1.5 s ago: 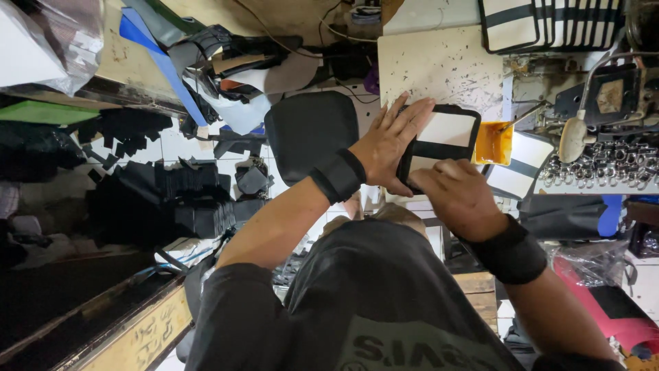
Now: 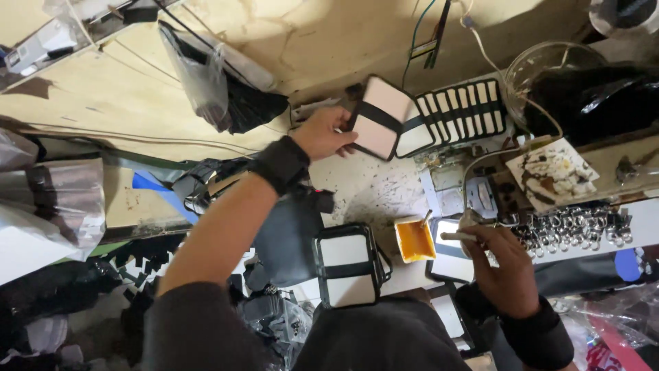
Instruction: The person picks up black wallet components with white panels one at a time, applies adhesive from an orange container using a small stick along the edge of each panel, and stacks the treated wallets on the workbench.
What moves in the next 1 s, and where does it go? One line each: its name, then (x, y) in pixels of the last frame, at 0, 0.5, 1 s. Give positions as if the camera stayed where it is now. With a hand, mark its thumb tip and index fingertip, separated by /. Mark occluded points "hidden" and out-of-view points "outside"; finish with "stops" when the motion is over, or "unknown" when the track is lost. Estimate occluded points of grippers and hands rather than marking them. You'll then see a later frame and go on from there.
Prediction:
black wallet component with white panels: (379, 118) (392, 125) (397, 123)
left hand: (358, 135)/(355, 129) (387, 146)/(384, 147) (373, 150)/(372, 131)

